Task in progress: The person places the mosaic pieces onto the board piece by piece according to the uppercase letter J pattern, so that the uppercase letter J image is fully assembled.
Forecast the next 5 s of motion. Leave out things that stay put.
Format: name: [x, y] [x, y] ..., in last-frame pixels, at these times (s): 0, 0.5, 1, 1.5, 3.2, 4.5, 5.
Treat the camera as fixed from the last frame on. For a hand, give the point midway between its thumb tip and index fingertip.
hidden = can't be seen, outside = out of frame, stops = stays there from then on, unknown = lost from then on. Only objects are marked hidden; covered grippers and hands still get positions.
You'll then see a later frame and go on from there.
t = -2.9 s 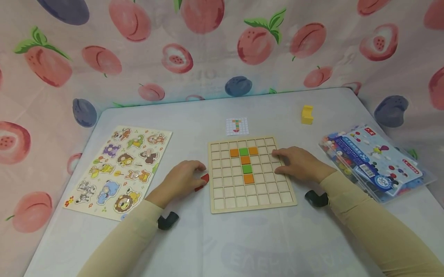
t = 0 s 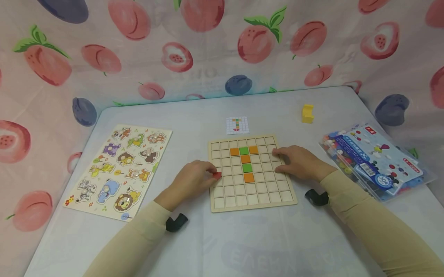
red quarter-circle tile: [217, 175] [225, 182] [233, 185] [240, 187] [250, 188] stops
left hand: [219, 176] [226, 181] [233, 186] [240, 187] [250, 187] [249, 187] [239, 182]

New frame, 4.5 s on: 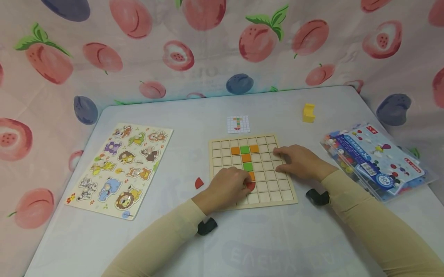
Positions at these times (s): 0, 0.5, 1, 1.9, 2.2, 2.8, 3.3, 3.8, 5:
left hand: [250, 186] [240, 181] [226, 178] [206, 181] [204, 182] [199, 184] [200, 182] stops

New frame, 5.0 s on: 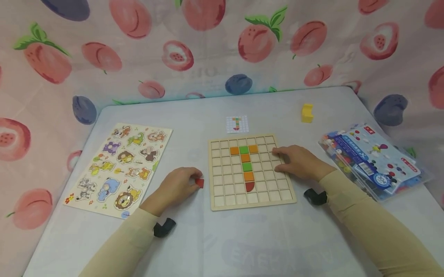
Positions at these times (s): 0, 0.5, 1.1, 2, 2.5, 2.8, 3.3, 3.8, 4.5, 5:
red quarter-circle tile: [200, 183] [200, 184] [201, 184] [216, 180] [222, 181] [226, 181] [232, 182] [237, 185] stops
left hand: [202, 181] [203, 183] [205, 184] [219, 181] [226, 183] [229, 183] [236, 183] [240, 184] stops

